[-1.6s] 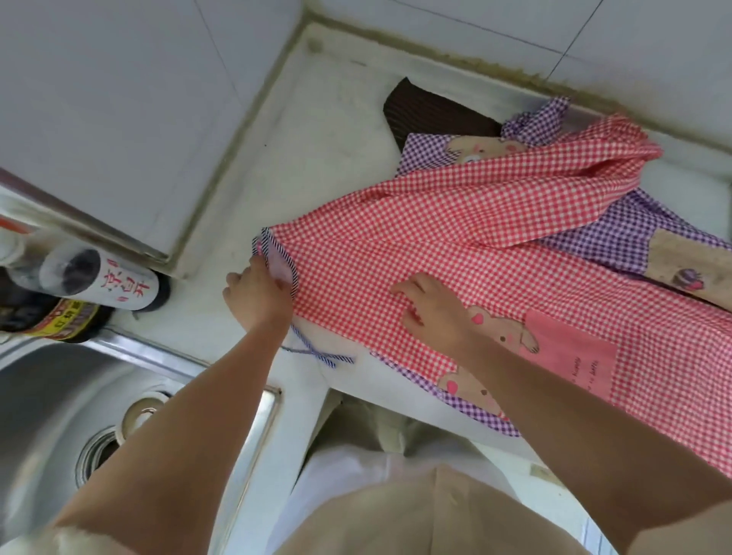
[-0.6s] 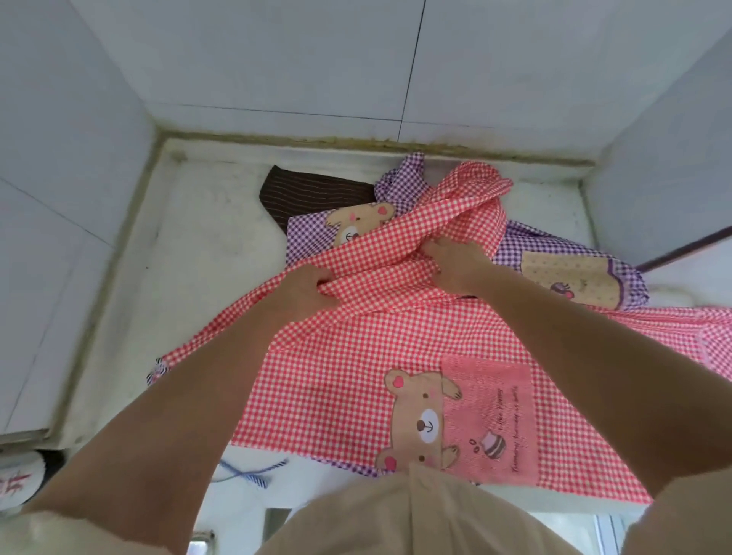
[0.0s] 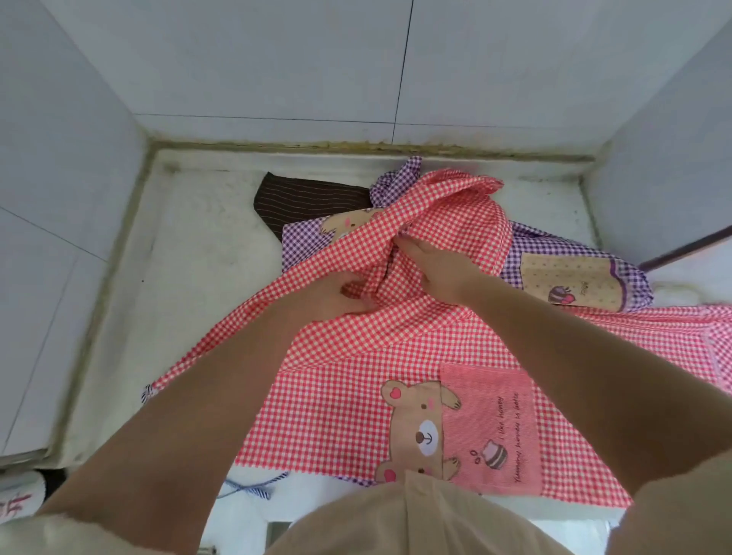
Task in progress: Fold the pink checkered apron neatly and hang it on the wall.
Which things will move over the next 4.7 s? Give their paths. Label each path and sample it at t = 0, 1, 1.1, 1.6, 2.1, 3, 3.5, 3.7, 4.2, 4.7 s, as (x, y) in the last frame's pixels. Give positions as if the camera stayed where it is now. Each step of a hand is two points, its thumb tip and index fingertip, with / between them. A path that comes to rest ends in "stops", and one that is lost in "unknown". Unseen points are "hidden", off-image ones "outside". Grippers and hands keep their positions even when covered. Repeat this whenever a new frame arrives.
pink checkered apron: (417, 338) (465, 362) (469, 357) (472, 385) (490, 397) (477, 377) (478, 374) (457, 366) (398, 338) (390, 341)
left hand: (380, 306)/(364, 285) (333, 330)/(341, 330) (337, 366)/(345, 351) (375, 428)/(333, 441) (400, 394)/(389, 391) (377, 377)/(376, 326) (307, 434)/(288, 425) (256, 439)/(247, 421) (213, 398)/(214, 373) (177, 398)/(194, 383)
right hand: (421, 273)/(397, 235) (539, 342)/(548, 348) (538, 388)/(548, 384) (549, 415)/(567, 395) (598, 416)/(612, 421) (560, 383)/(571, 385) (446, 422)/(432, 391) (388, 416)/(382, 396) (286, 404)/(271, 374) (282, 402)/(261, 368)

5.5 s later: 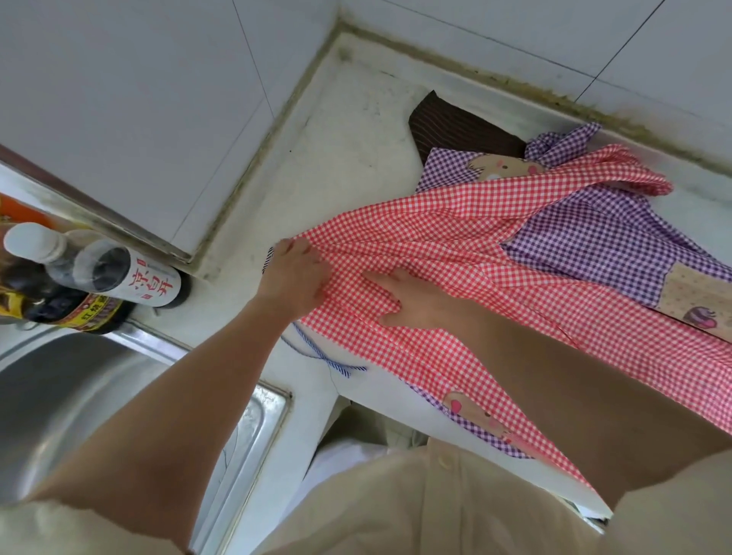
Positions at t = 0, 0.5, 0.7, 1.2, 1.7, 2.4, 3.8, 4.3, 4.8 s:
pink checkered apron: (509, 292) (541, 334) (559, 359) (586, 365) (562, 357) (523, 331) (513, 317) (549, 349) (592, 382)
left hand: (322, 287)/(326, 274) (413, 281)/(423, 273) (514, 321)/(537, 314) (537, 322)/(550, 297) (490, 326)/(479, 277) (443, 280)/(434, 257) (467, 196)/(468, 181) (438, 257)/(451, 246) (490, 342)/(447, 363)
right hand: (376, 317)/(363, 270) (484, 320)/(475, 314) (613, 390)/(628, 366) (730, 426)/outside (580, 379)/(578, 356) (529, 240)/(539, 264) (585, 196)/(592, 186) (562, 309)/(562, 293) (645, 395)/(652, 400)

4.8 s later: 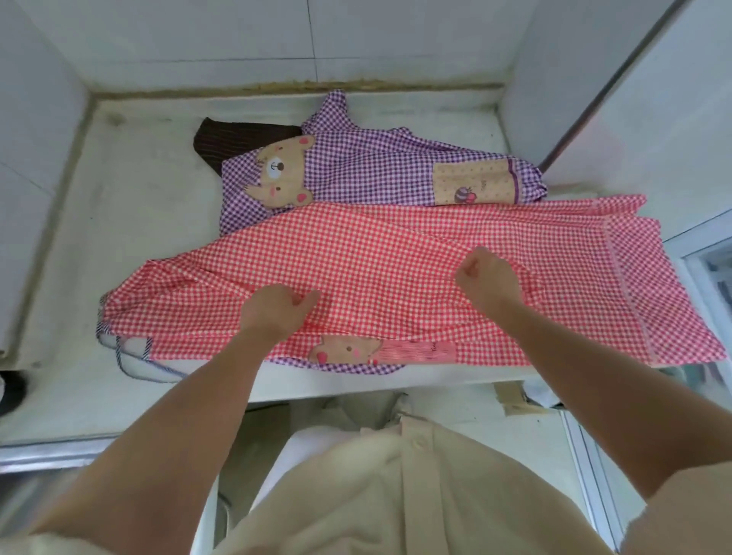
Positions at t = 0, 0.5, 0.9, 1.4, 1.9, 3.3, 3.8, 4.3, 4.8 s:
pink checkered apron: (412, 280) (422, 282) (438, 286) (412, 284) (382, 282) (393, 280) (376, 277) (376, 286) (424, 285)
left hand: (319, 289)/(295, 325) (306, 306)/(309, 319) (309, 329)/(309, 337) (257, 320)/(253, 343) (292, 293)/(276, 293) (234, 351)/(232, 353) (169, 375)/(128, 370) (267, 322)/(258, 289) (339, 318)/(319, 286)
right hand: (458, 270)/(465, 271) (526, 272)/(535, 269) (452, 285)/(445, 259) (404, 277)/(400, 257) (312, 222)/(333, 239) (320, 333)/(310, 300) (298, 342)/(288, 304) (311, 323)/(310, 292) (429, 315)/(434, 280)

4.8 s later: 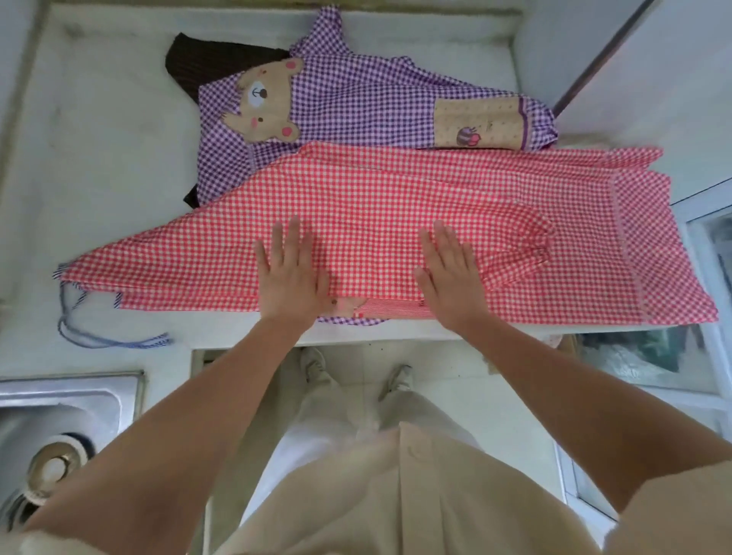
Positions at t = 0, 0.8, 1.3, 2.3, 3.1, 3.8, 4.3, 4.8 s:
pink checkered apron: (417, 235) (411, 232) (391, 236) (535, 225) (535, 240) (435, 251) (469, 251) (473, 252)
left hand: (325, 266)/(305, 232) (220, 294)/(224, 306) (213, 266)/(205, 272) (500, 228)/(504, 192) (404, 237)/(395, 250) (324, 237)/(295, 216) (440, 266)/(414, 228) (454, 296)/(424, 236)
right hand: (420, 266)/(428, 230) (341, 287)/(328, 244) (322, 289)/(322, 238) (511, 232)/(507, 225) (531, 249)/(528, 238) (503, 243)/(512, 241) (577, 288)/(584, 281) (598, 302)/(628, 294)

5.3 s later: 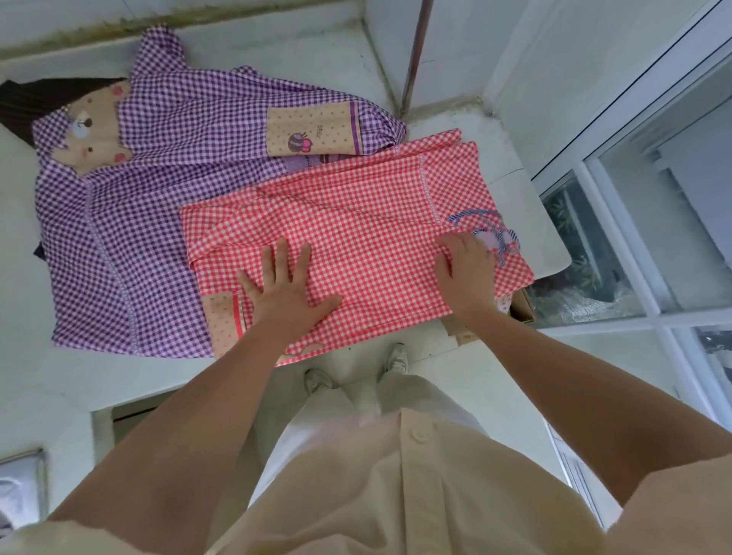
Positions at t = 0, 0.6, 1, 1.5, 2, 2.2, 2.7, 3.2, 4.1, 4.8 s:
pink checkered apron: (349, 243) (345, 250) (346, 248) (350, 248) (344, 250) (353, 245) (353, 249) (373, 253) (341, 260) (341, 261)
left hand: (341, 293)/(304, 242) (424, 285)/(402, 238) (428, 284)/(405, 234) (428, 285)/(405, 235) (425, 287)/(406, 235) (418, 281)/(403, 238) (247, 247)/(222, 221) (276, 242)/(258, 212) (208, 299)/(187, 297) (212, 329)/(210, 339)
right hand: (444, 251)/(440, 243) (525, 227)/(524, 229) (502, 226)/(506, 244) (506, 229)/(522, 248) (583, 209)/(589, 217) (541, 203)/(612, 174) (357, 316)/(378, 366) (428, 300)/(422, 303) (413, 249)/(460, 242) (275, 353)/(277, 307)

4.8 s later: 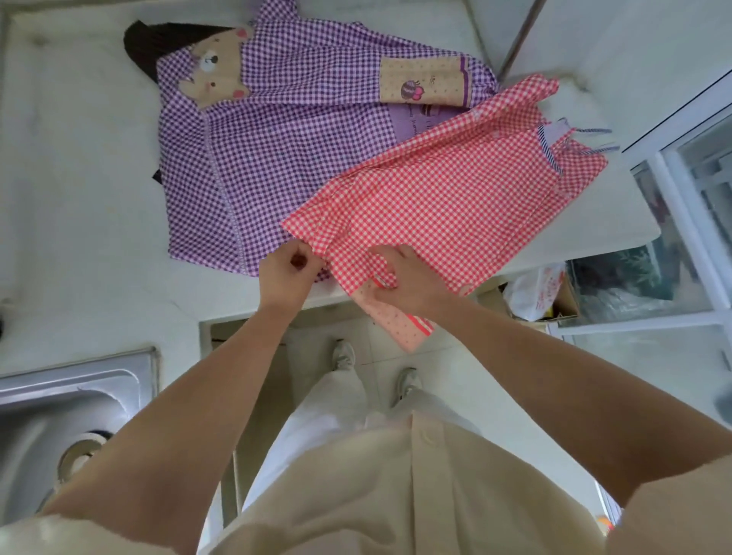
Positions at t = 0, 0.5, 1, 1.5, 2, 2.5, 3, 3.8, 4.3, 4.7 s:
pink checkered apron: (446, 204) (445, 199) (441, 196) (446, 198) (444, 202) (443, 198) (453, 199) (453, 196) (478, 186) (490, 168)
left hand: (317, 256)/(316, 265) (321, 238)/(318, 238) (287, 212)/(290, 219) (293, 202)/(296, 210) (305, 205)/(307, 201) (372, 196)/(350, 206) (386, 197)/(368, 204) (381, 310)/(433, 259) (416, 237)/(420, 241) (435, 80)/(449, 155)
right hand: (369, 288)/(372, 246) (374, 284)/(372, 242) (391, 289)/(377, 245) (399, 288)/(384, 248) (403, 286)/(391, 251) (487, 243)/(530, 246) (482, 244)/(488, 251) (474, 257)/(476, 257) (461, 305)/(505, 242) (551, 225)/(530, 232)

